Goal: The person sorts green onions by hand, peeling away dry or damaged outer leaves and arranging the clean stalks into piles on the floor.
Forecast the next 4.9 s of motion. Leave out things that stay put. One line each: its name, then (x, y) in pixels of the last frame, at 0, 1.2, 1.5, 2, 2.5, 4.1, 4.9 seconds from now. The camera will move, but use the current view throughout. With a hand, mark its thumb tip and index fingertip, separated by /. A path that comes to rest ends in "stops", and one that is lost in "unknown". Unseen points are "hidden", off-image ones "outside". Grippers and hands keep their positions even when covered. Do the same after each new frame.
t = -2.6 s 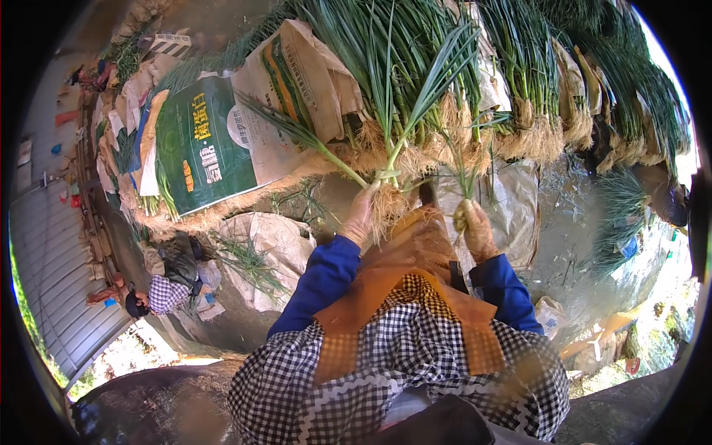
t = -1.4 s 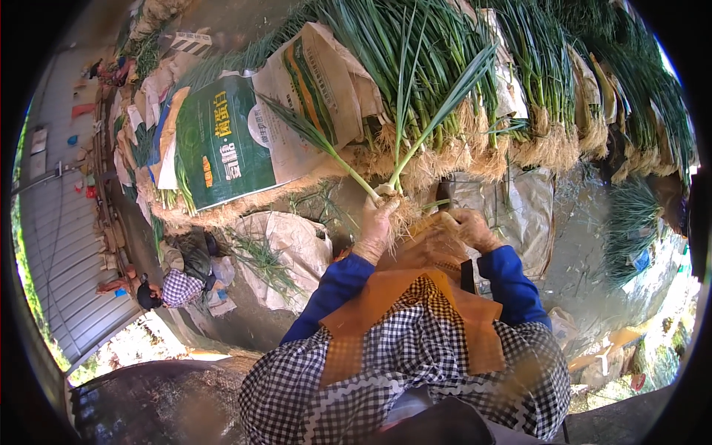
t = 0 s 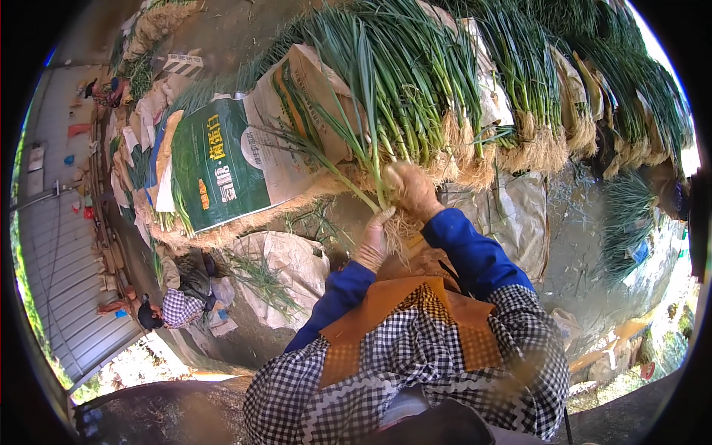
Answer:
bunch of green onions: (367, 172) (358, 185) (338, 187) (354, 191) (359, 185) (352, 195) (345, 186)
left hand: (386, 209)/(389, 202) (379, 217)/(384, 210) (379, 213)/(379, 206) (402, 221)/(405, 219) (399, 214)/(400, 213) (385, 227)/(387, 221) (384, 219)/(382, 212)
right hand: (389, 176)/(395, 167) (407, 160)/(417, 158) (397, 163)/(404, 168) (405, 194)/(417, 202) (402, 172)/(396, 173) (411, 214)/(412, 196) (422, 141)/(428, 139)

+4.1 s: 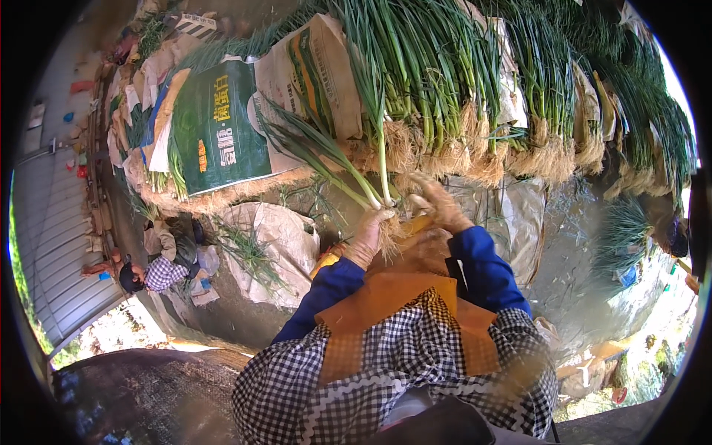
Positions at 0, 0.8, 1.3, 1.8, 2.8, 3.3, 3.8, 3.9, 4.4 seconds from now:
bunch of green onions: (358, 172) (353, 162) (378, 161) (382, 161) (386, 169) (382, 169) (384, 166) (385, 170) (374, 156)
left hand: (389, 210)/(391, 204) (389, 201)/(388, 193) (415, 197)/(418, 189) (400, 195)/(402, 188) (396, 214)/(401, 209) (389, 203)/(394, 201) (395, 209)/(396, 202) (407, 215)/(406, 206) (387, 193)/(390, 189)
right hand: (417, 200)/(420, 181) (437, 127)/(442, 127) (430, 225)/(428, 218) (442, 173)/(435, 175) (415, 162)/(418, 158) (441, 223)/(446, 225) (421, 131)/(418, 129) (419, 131)/(417, 133) (449, 228)/(459, 223)

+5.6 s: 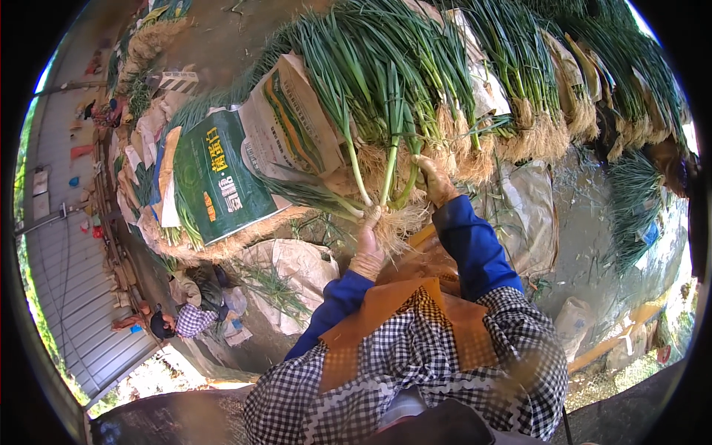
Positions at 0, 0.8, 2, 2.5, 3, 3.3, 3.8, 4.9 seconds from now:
bunch of green onions: (365, 172) (368, 177) (369, 167) (372, 163) (378, 168) (388, 172) (383, 171) (368, 170)
left hand: (375, 209)/(381, 206) (381, 211)/(382, 207) (366, 201)/(372, 199) (367, 199)/(374, 198) (387, 208)/(390, 203) (395, 209)/(396, 203) (399, 223)/(401, 212) (390, 217)/(391, 214)
right hand: (417, 158)/(408, 164) (404, 226)/(409, 224) (443, 240)/(449, 236) (407, 254)/(405, 245) (400, 212)/(399, 206) (425, 263)/(424, 273) (405, 218)/(407, 212) (403, 175)/(414, 184)

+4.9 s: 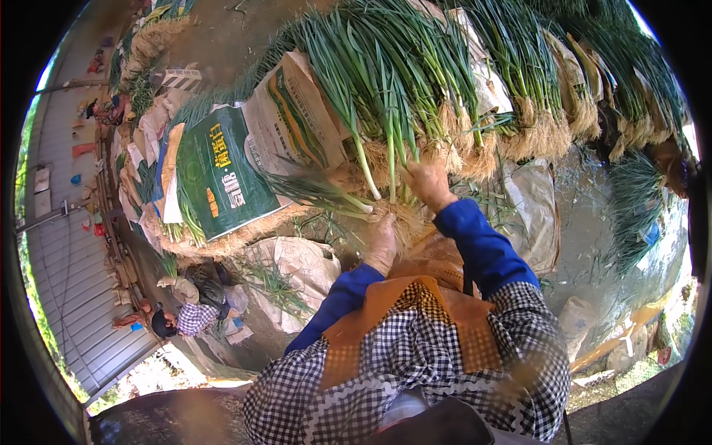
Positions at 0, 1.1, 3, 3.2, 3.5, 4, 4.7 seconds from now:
bunch of green onions: (369, 167) (182, 188) (243, 165) (265, 164) (258, 161) (267, 161) (261, 162)
left hand: (391, 214)/(393, 211) (74, 266)/(69, 220) (281, 208)/(284, 203) (296, 220)/(302, 211) (285, 217)/(289, 213) (297, 212)/(295, 211) (433, 167)/(435, 159)
right hand: (405, 171)/(416, 180) (396, 94)/(402, 70) (380, 214)/(380, 212) (382, 223)/(384, 218) (370, 212)/(377, 209) (421, 163)/(425, 161) (414, 144)/(423, 143)

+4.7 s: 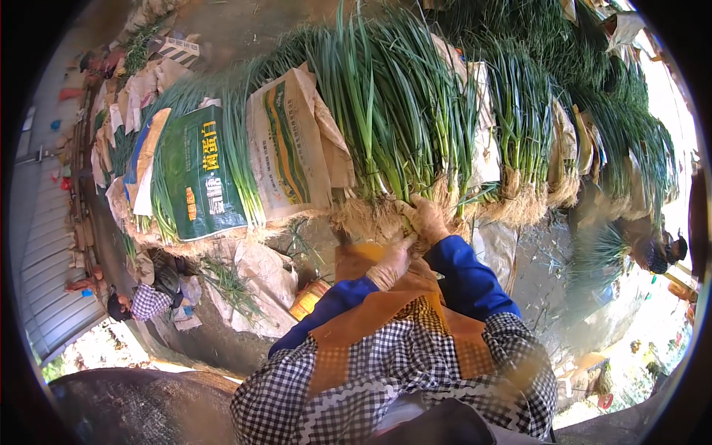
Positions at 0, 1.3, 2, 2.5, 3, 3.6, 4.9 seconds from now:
small bunch of green onions: (398, 184) (377, 203) (379, 204) (383, 204) (382, 196) (381, 199) (394, 201)
long green onion leaf: hidden hidden (412, 199) (411, 200) (436, 249) hidden hidden
left hand: (414, 232)/(417, 223) (376, 253)/(383, 269) (384, 261)/(382, 258) (386, 261)/(382, 256) (380, 257)/(379, 242) (380, 253)/(379, 239) (400, 259)/(397, 250)
right hand: (402, 206)/(410, 204) (379, 219)/(373, 217) (380, 223)/(390, 226) (385, 216)/(389, 219) (440, 295)/(446, 295) (407, 295)/(413, 287) (401, 209)/(412, 213)

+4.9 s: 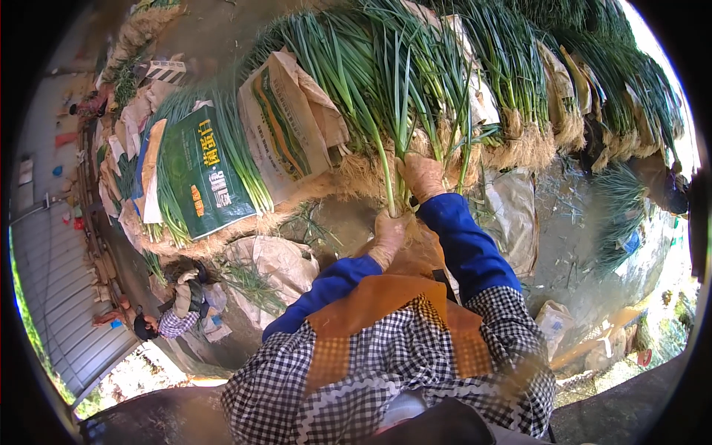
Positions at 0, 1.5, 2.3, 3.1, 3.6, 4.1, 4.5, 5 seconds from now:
small bunch of green onions: (389, 156) (374, 152) (381, 160) (376, 163) (369, 165) (369, 162) (363, 157) (376, 158)
left hand: (409, 214)/(404, 207) (372, 203)/(386, 209) (386, 217)/(395, 213) (378, 217)/(384, 216) (370, 213)/(378, 213) (368, 211)/(377, 211) (358, 208)/(363, 208) (361, 204)/(365, 203)
right hand: (398, 160)/(411, 164) (392, 158)/(384, 155) (404, 182)/(399, 186) (387, 169)/(388, 168) (381, 184)/(375, 181) (381, 164)/(371, 169) (420, 256)/(423, 255) (383, 240)/(385, 233)

